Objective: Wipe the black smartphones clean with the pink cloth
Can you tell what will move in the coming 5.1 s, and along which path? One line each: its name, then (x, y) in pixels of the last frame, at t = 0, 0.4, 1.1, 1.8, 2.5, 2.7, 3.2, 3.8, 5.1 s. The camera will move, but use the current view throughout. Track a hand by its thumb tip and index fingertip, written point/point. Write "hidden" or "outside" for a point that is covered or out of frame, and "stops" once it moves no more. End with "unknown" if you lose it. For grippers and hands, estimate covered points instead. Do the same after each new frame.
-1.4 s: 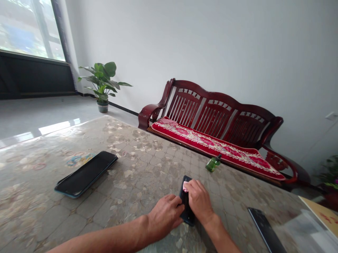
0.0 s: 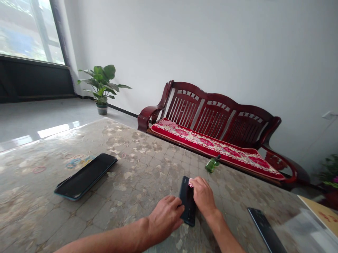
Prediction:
dark blue-black smartphone: (187, 201) (187, 201) (187, 200) (187, 200) (187, 200) (187, 200) (189, 199) (186, 199) (182, 197)
small pink cloth: (191, 183) (194, 182) (194, 190) (192, 195) (192, 187) (192, 192) (200, 197) (204, 196) (187, 192)
left hand: (182, 222)/(181, 215) (182, 223)/(182, 215) (183, 222)/(181, 216) (183, 221)/(181, 216) (182, 222)/(182, 215) (182, 221)/(181, 215) (181, 210)/(183, 212) (174, 194)/(199, 193) (174, 207)/(177, 190)
right hand: (196, 185)/(189, 185) (198, 184)/(191, 185) (199, 192)/(191, 191) (198, 197)/(189, 196) (197, 188)/(189, 190) (197, 193)/(189, 194) (201, 198)/(197, 194) (205, 195)/(201, 192) (191, 194)/(185, 196)

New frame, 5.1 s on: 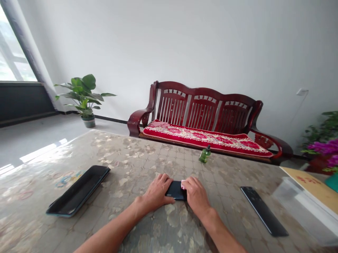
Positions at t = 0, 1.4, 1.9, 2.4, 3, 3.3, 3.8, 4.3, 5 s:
small pink cloth: (183, 185) (196, 192) (192, 188) (190, 192) (188, 179) (187, 177) (186, 178) (186, 179) (187, 176)
left hand: (173, 201)/(174, 185) (174, 202)/(175, 184) (174, 201)/(174, 184) (174, 197)/(173, 184) (178, 209)/(182, 195) (178, 209)/(187, 199) stops
right hand: (187, 186)/(182, 189) (201, 194)/(193, 195) (196, 190)/(190, 193) (196, 195)/(186, 193) (192, 180)/(185, 180) (191, 179)/(185, 180) (191, 179)/(184, 180) (190, 180)/(184, 182) (193, 178)/(185, 178)

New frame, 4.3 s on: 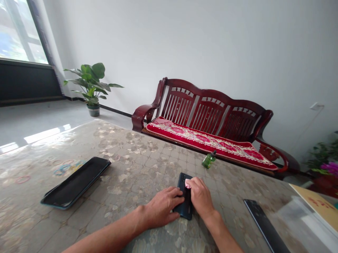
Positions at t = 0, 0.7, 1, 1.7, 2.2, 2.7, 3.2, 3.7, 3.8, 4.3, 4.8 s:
small pink cloth: (188, 183) (189, 180) (190, 188) (189, 187) (189, 190) (189, 195) (187, 194) (187, 195) (187, 193) (189, 196) (189, 196)
right hand: (193, 185)/(185, 186) (195, 183)/(187, 182) (196, 190)/(186, 190) (195, 189)/(187, 190) (193, 192)/(186, 192) (195, 196)/(186, 197) (192, 195)/(184, 196) (192, 196)/(184, 198) (192, 194)/(185, 196) (194, 197)/(186, 198) (194, 198)/(186, 199)

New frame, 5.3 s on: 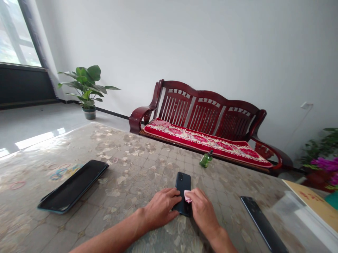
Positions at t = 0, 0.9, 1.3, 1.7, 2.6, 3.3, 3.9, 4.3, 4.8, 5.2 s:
small pink cloth: (187, 195) (187, 187) (188, 201) (188, 200) (197, 194) (193, 190) (191, 187) (182, 187) stops
left hand: (177, 213)/(182, 207) (177, 212)/(183, 204) (179, 211)/(182, 204) (175, 186)/(188, 184) (171, 201)/(175, 186) (170, 204)/(171, 188) stops
right hand: (193, 198)/(185, 199) (191, 188)/(184, 192) (192, 203)/(185, 205) (193, 202)/(186, 204) (203, 198)/(193, 194) (198, 193)/(189, 193) (195, 188)/(188, 190) (187, 187)/(181, 190) (183, 189)/(177, 191) (178, 192)/(178, 188)

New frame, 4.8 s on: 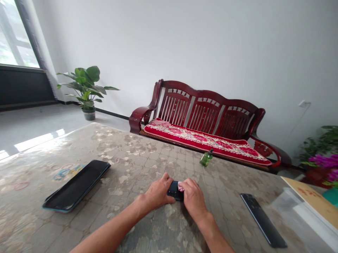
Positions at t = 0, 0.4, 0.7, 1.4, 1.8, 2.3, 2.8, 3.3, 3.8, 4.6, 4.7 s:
small pink cloth: (181, 186) (182, 186) (183, 185) (191, 183) (186, 184) (182, 184) (179, 184) (177, 184) (182, 189) (193, 188) (190, 189)
right hand: (185, 187)/(179, 190) (179, 190)/(179, 187) (185, 188)/(181, 188) (194, 186)/(187, 185) (191, 188)/(183, 186) (186, 186)/(180, 186) (183, 186)/(178, 186) (180, 187)/(175, 187) (185, 192)/(179, 190) (196, 192)/(190, 189) (194, 193)/(187, 190)

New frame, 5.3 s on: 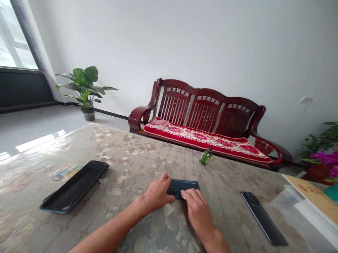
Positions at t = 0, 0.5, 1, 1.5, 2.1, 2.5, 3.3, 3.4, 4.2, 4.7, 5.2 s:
small pink cloth: (183, 194) (187, 181) (181, 171) (189, 172) (190, 177) (188, 179) (185, 189) (185, 189) (185, 180) (186, 178) (186, 176)
left hand: (172, 198)/(172, 185) (175, 200)/(171, 188) (177, 203)/(180, 192) stops
right hand: (188, 198)/(181, 194) (188, 182)/(184, 180) (184, 172)/(178, 172) (193, 174)/(188, 175) (194, 180)/(188, 179) (192, 182)/(185, 182) (190, 190)/(182, 189) (190, 191)/(182, 190) (189, 182)/(182, 183) (189, 180)/(183, 180) (190, 178)/(184, 179)

